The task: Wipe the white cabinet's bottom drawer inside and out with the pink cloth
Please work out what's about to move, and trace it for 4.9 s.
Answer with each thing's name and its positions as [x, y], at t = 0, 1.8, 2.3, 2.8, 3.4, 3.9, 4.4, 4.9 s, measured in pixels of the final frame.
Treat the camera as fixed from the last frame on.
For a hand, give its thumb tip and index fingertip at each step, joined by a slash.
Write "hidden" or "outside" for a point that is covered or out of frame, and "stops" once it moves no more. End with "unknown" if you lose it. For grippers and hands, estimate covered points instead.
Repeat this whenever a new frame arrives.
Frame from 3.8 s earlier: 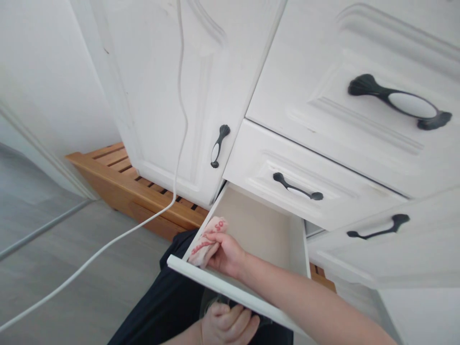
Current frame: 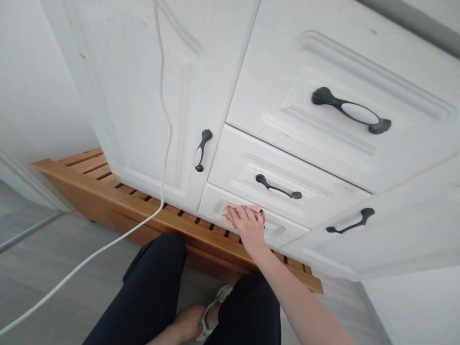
pink cloth: [234, 215] [216, 231] [269, 249] [280, 289] [244, 327] outside outside outside
left hand: [203, 330]/[207, 322] [195, 331]/[202, 321] [189, 335]/[194, 323] [200, 329]/[210, 310] [242, 339]/[237, 311] outside/[236, 317] outside/[231, 328] outside/[232, 334]
right hand: [234, 218]/[229, 210] [209, 224]/[207, 220] [270, 251]/[262, 246] [281, 290]/[280, 274] outside/[253, 310] outside/[251, 340] outside outside

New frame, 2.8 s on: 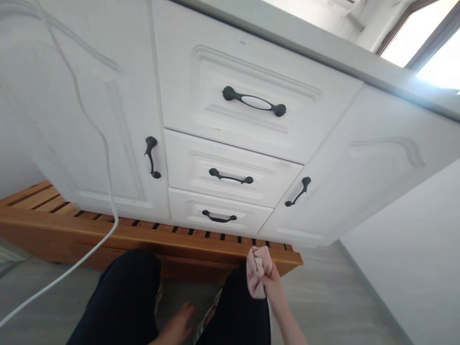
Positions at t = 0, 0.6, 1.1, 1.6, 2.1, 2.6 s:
pink cloth: [257, 269] [217, 308] outside [187, 343] [194, 341] [227, 305]
left hand: [191, 334]/[200, 313] [216, 320]/[213, 299] [198, 336]/[208, 302] [190, 324]/[200, 311] [193, 323]/[199, 314] [213, 327]/[232, 293]
right hand: [258, 270]/[257, 256] [232, 317]/[226, 292] outside/[222, 316] outside/[222, 339] [215, 335]/[226, 334] [225, 311]/[230, 297]

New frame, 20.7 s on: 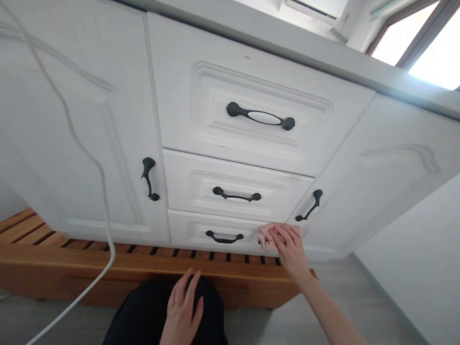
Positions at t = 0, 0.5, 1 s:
pink cloth: [270, 236] [276, 265] [285, 309]
white drawer with black handle: [224, 234] [226, 235] [223, 263]
left hand: [196, 298]/[198, 276] [222, 253]/[230, 238] [216, 298]/[228, 279]

